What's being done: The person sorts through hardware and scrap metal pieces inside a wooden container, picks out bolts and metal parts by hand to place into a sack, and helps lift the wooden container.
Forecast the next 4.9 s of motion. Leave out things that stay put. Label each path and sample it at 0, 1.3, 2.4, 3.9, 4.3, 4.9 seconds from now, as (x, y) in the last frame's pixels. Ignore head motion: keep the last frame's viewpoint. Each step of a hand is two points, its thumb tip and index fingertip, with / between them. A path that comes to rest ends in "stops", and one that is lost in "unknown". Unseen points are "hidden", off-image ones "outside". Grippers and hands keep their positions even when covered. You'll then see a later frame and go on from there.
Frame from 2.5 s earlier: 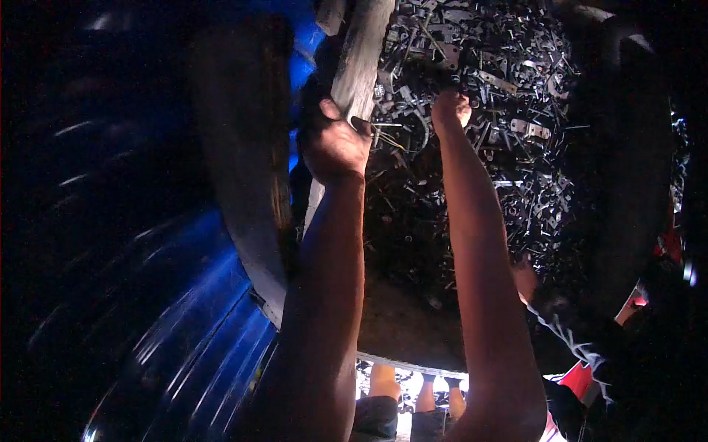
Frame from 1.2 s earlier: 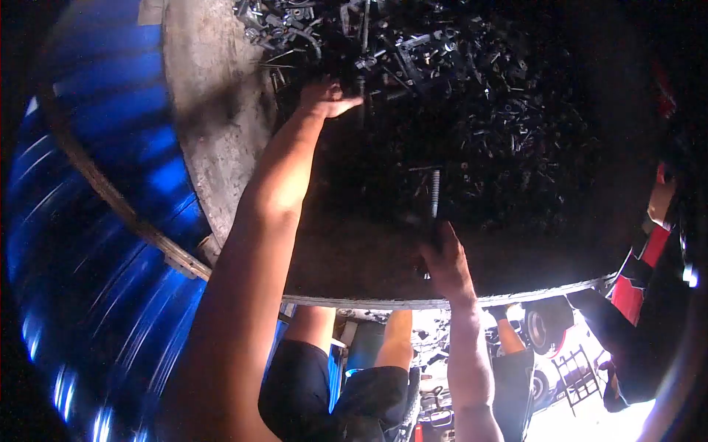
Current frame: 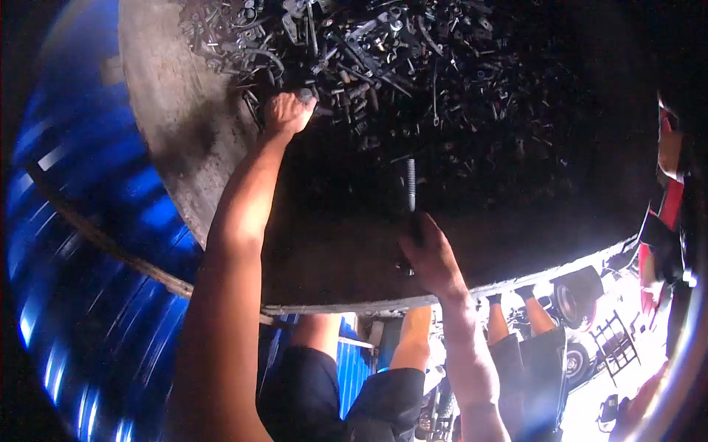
bunch of long bolts and metal shafts: (412, 192) (504, 185) (272, 206) (280, 196) (264, 204) (328, 193)
left hand: (319, 100)/(296, 103) (319, 288)/(362, 246) (271, 192)/(277, 192) (283, 187)/(288, 194) (265, 191)/(270, 195) (312, 196)/(317, 190)
right hand: (404, 232)/(410, 219) (469, 220)/(489, 194) (336, 93)/(383, 79) (367, 83)/(373, 70) (387, 76)/(394, 65) (317, 234)/(335, 182)

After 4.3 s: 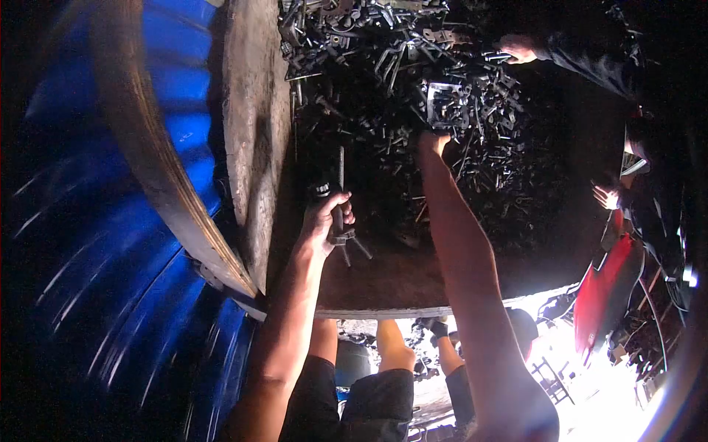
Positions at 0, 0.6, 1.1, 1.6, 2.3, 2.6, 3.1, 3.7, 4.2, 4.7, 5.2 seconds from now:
bunch of long bolts and metal shafts: (338, 206) (403, 213) (382, 202) (510, 330) (510, 357) (522, 353) (540, 286) hidden hidden hidden hidden
left hand: (346, 194)/(345, 199) (375, 211)/(377, 207) (394, 213)/(393, 208) (499, 347)/(495, 333) (495, 364)/(503, 352) (520, 370)/(521, 350) (532, 297)/(542, 284) (528, 297)/(532, 283) (396, 152)/(384, 136) (413, 125)/(391, 106) (399, 147)/(392, 131)
right hand: (426, 129)/(434, 123) (404, 243)/(426, 208) (379, 276)/(400, 234) (505, 371)/(497, 336) (508, 373)/(509, 357) (521, 355)/(518, 345) (545, 288)/(540, 286) (560, 296)/(568, 289) (540, 263)/(542, 262) (539, 265)/(539, 264) (537, 268)/(535, 271)

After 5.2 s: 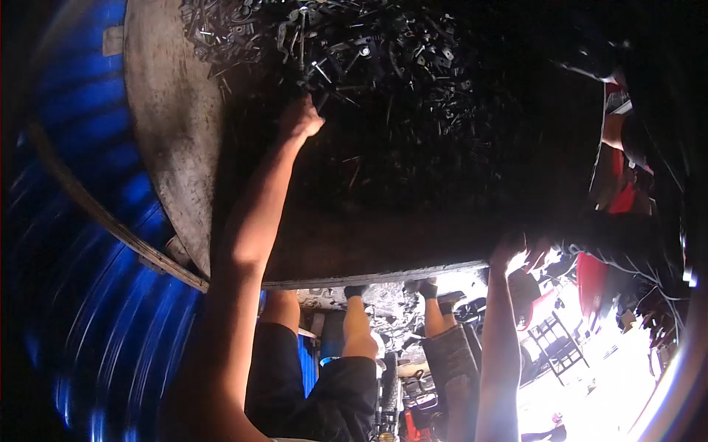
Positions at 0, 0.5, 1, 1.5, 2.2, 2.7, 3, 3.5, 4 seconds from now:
long steel bolt with short rods: (317, 105) (306, 138) (336, 109) (349, 157) (462, 347) (498, 324) (532, 285) (525, 282) (526, 308)
left hand: (317, 117)/(310, 103) (298, 148)/(294, 148) (333, 122)/(326, 108) (344, 186)/(346, 176) (445, 361)/(444, 346) (517, 272)/(529, 256) (517, 267)/(520, 255) (517, 266)/(520, 251) (513, 263)/(517, 242)
right hand: (510, 231)/(508, 234) (512, 227)/(512, 231) (506, 229)/(516, 228) (511, 230)/(514, 229) (464, 356)/(459, 339) (498, 317)/(495, 312) (530, 282)/(525, 279) (524, 283)/(518, 280) (529, 311)/(530, 306)

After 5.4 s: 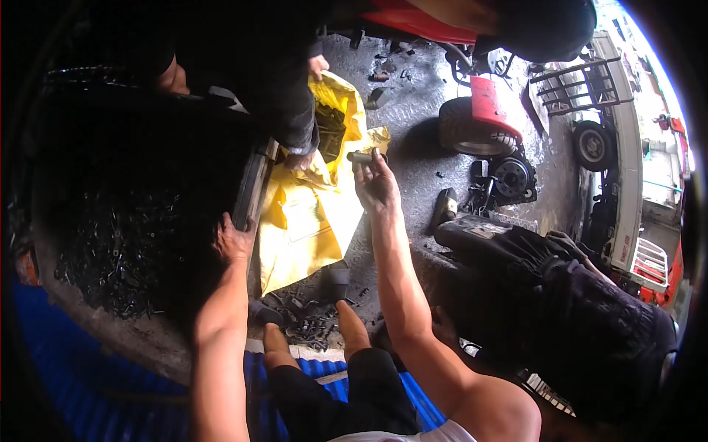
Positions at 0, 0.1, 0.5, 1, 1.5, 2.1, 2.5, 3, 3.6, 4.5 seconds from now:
long steel bolt with short rods: (366, 158) (363, 159) (343, 209) (337, 336) (397, 423) (375, 303) (345, 252) (253, 293) (212, 241) (254, 215)
left hand: (250, 217)/(229, 216) (249, 218)/(228, 216) (249, 219)/(228, 216) (256, 248)/(228, 230) (238, 409)/(227, 393) (216, 407)/(219, 401) (265, 440)/(263, 434) (234, 372)/(221, 358) (234, 332)/(216, 321) (227, 333)/(212, 320)
right hand: (380, 154)/(372, 153) (378, 153)/(369, 153) (345, 207)/(343, 206) (330, 339)/(330, 337) (390, 424)/(387, 425) (351, 310)/(352, 299) (334, 251)/(340, 249) (255, 313)/(256, 306) (212, 272)/(212, 258) (245, 220)/(262, 202)

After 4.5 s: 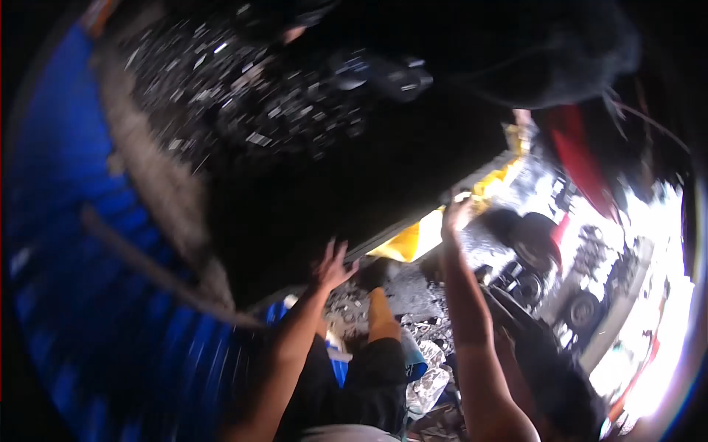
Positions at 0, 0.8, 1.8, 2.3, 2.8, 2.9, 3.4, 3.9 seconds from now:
long steel bolt with short rods: (459, 196) hidden (469, 202) (481, 204) (454, 195) (448, 193) (450, 193) (457, 210)
bunch of flanged steel shafts and bolts: hidden hidden hidden hidden (262, 161) (261, 160) (257, 165) (385, 227)
left hand: (356, 263)/(343, 240) (261, 154)/(246, 153) (266, 150)/(247, 157) (264, 152)/(252, 155) (270, 156)/(253, 159) (270, 157)/(252, 158) (265, 164)/(243, 153) (394, 219)/(361, 193)
right hand: (451, 192)/(471, 193) (467, 202)/(456, 191) (460, 195)/(472, 191) (463, 208)/(468, 195) (438, 183)/(464, 187) (429, 179)/(460, 187) (427, 182)/(459, 186) (447, 223)/(452, 202)

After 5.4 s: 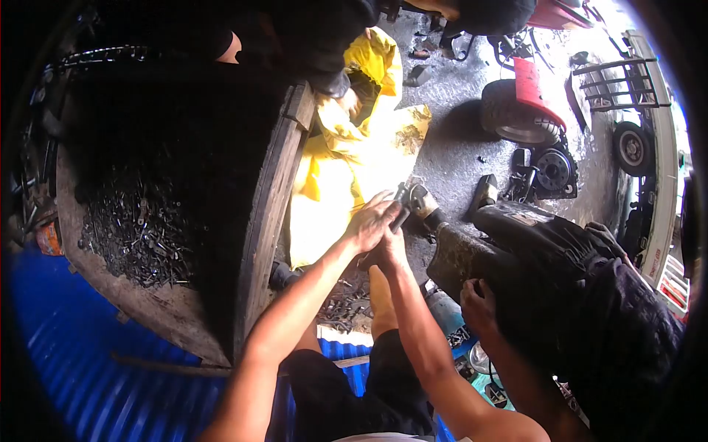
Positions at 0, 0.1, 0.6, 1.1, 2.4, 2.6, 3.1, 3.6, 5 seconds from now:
long steel bolt with short rods: (398, 217) (397, 205) (391, 160) (378, 116) (381, 101) (377, 100) hidden hidden hidden
bunch of flanged steel shafts and bolts: (403, 203) (404, 193) (393, 177) (380, 120) (381, 106) (377, 105) hidden hidden hidden
left hand: (397, 207)/(393, 203) (406, 204)/(398, 198) (340, 171)/(327, 141) (275, 179)/(251, 176) (278, 181)/(255, 178) (277, 181)/(255, 177) (278, 180)/(255, 175) (266, 179)/(258, 171) (183, 249)/(177, 254)
right hand: (382, 217)/(377, 211) (465, 257)/(456, 254) (381, 176)/(377, 178) (369, 127)/(374, 132) (371, 91)/(376, 100) (370, 89)/(369, 97) (381, 111)/(382, 109) (286, 128)/(288, 129) (306, 119)/(322, 105)

